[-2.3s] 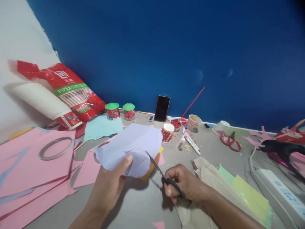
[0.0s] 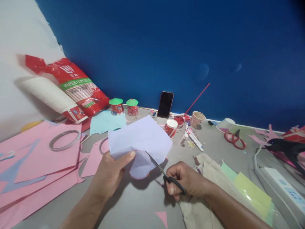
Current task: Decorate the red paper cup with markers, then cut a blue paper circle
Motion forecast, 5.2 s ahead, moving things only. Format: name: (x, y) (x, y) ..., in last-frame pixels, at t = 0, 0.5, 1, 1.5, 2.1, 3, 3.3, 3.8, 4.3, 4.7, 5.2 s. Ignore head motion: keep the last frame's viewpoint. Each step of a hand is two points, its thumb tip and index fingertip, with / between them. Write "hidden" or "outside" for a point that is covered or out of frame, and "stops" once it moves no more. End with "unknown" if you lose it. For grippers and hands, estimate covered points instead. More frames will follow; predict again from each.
lavender-blue paper sheet: (142, 138) (143, 142) (144, 145) (146, 148) (147, 152) (149, 151) (149, 151) (152, 152) (154, 153) (155, 154) (157, 157)
lavender-blue paper circle: (140, 164) (138, 167) (136, 170) (136, 172) (135, 173) (135, 172) (135, 171) (136, 173) (136, 175) (135, 176) (134, 178)
left hand: (138, 148)/(137, 143) (138, 152)/(137, 145) (139, 153)/(141, 152) (140, 156)/(139, 159) (141, 161)/(141, 160) unknown
right hand: (166, 194)/(172, 192) (164, 198)/(171, 193) (165, 201)/(172, 194) (166, 202)/(172, 195) (165, 203)/(171, 196) (163, 199)/(170, 194) (162, 197)/(170, 193) (165, 197)/(170, 193) (163, 200)/(172, 193) (162, 203)/(174, 194) (163, 205)/(174, 195)

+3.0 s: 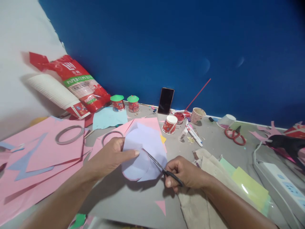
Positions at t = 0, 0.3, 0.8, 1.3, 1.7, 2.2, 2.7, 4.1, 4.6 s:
lavender-blue paper sheet: (149, 145) (149, 145) (152, 146) (154, 147) (155, 148) (156, 151) (153, 162) (157, 171) (154, 169)
lavender-blue paper circle: (135, 164) (135, 163) (137, 165) (136, 167) (135, 168) (135, 169) (134, 171) (132, 175) (136, 160)
right hand: (162, 189)/(169, 185) (161, 187)/(169, 184) (163, 186)/(169, 184) (162, 189)/(171, 185) (161, 192)/(173, 185) (162, 194)/(172, 186) (162, 193)/(170, 188) (163, 197)/(172, 189) (163, 189)/(170, 184)

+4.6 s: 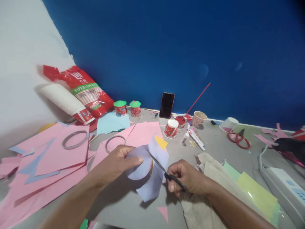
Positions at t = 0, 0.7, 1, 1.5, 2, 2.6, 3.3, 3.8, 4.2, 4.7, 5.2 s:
black-handled scissors: (166, 174) (170, 164) (170, 164) (170, 165) (170, 165) (170, 167) (169, 168) (169, 169) (169, 170) (182, 189) (235, 161)
lavender-blue paper sheet: (156, 173) (139, 167) (138, 168) (138, 170) (135, 170) (164, 140) (163, 141) (164, 142) (164, 144) (164, 173) (164, 173)
lavender-blue paper circle: (138, 163) (146, 147) (146, 147) (145, 149) (144, 150) (143, 153) (142, 153) (143, 154) (142, 155) (142, 143) (148, 132)
left hand: (146, 161)/(142, 167) (149, 142)/(139, 156) (148, 141)/(140, 155) (149, 142)/(143, 154) (149, 142)/(143, 155) (148, 145)/(143, 155) (148, 147)/(143, 157) (149, 149)/(140, 158) (147, 150)/(139, 159) (148, 139)/(143, 148) (149, 129)/(151, 132)
right hand: (165, 194)/(173, 189) (167, 181)/(171, 180) (167, 181)/(172, 180) (168, 182)/(172, 180) (167, 183)/(172, 181) (166, 185)/(173, 182) (163, 187)/(172, 183) (163, 188)/(171, 183) (163, 188)/(171, 184) (218, 226)/(187, 214) (250, 181)/(206, 180)

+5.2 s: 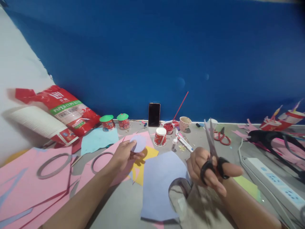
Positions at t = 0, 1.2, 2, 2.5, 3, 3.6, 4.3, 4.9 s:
black-handled scissors: (214, 159) (161, 171) (163, 175) stops
lavender-blue paper circle: (138, 144) (137, 143) (153, 154) (158, 153) (158, 159) (156, 161) stops
left hand: (139, 141)/(141, 144) (141, 143)/(142, 144) (156, 154)/(157, 152) (158, 158)/(159, 153) (162, 168)/(158, 150) (157, 163)/(154, 167) (156, 160)/(153, 163) (157, 161)/(153, 166)
right hand: (227, 175)/(196, 183) (172, 180)/(170, 173) (162, 165)/(155, 156) (164, 156)/(165, 158) (161, 160)/(165, 164) (161, 163)/(165, 165) (162, 165)/(165, 166) (160, 165)/(163, 165)

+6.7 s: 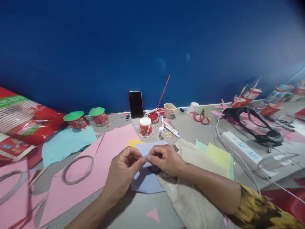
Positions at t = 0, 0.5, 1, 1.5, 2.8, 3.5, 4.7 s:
black-handled scissors: (152, 169) (152, 169) (152, 169) (152, 169) (152, 169) (149, 164) (142, 161)
lavender-blue paper circle: (146, 160) (143, 162) (142, 163) (143, 162) (142, 156) (127, 144) (114, 138)
left hand: (146, 157)/(140, 159) (148, 167)/(147, 171) (145, 171)/(145, 172) (144, 170)/(144, 172) (145, 164)/(146, 161) (125, 146)/(118, 157) (110, 140)/(110, 145)
right hand: (146, 158)/(150, 163) (146, 160)/(149, 165) (145, 161)/(149, 167) (148, 160)/(149, 164) (153, 155)/(149, 157) (155, 168)/(157, 162) (145, 171)/(150, 169)

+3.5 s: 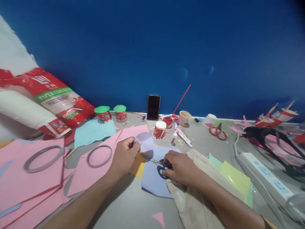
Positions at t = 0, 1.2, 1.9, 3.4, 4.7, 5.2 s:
black-handled scissors: (160, 165) (162, 161) (161, 164) (160, 166) (158, 167) (164, 170)
lavender-blue paper circle: (144, 142) (134, 134) (143, 143) (142, 145) (142, 143) (155, 159)
left hand: (142, 144)/(134, 152) (131, 135)/(130, 140) (138, 143)/(133, 149) (145, 143)/(145, 148) (148, 146)/(143, 142) (159, 165)/(155, 155)
right hand: (164, 171)/(166, 166) (160, 171)/(161, 170) (153, 177)/(164, 176) (154, 182)/(163, 179) (162, 166)/(160, 163) (161, 156)/(165, 158)

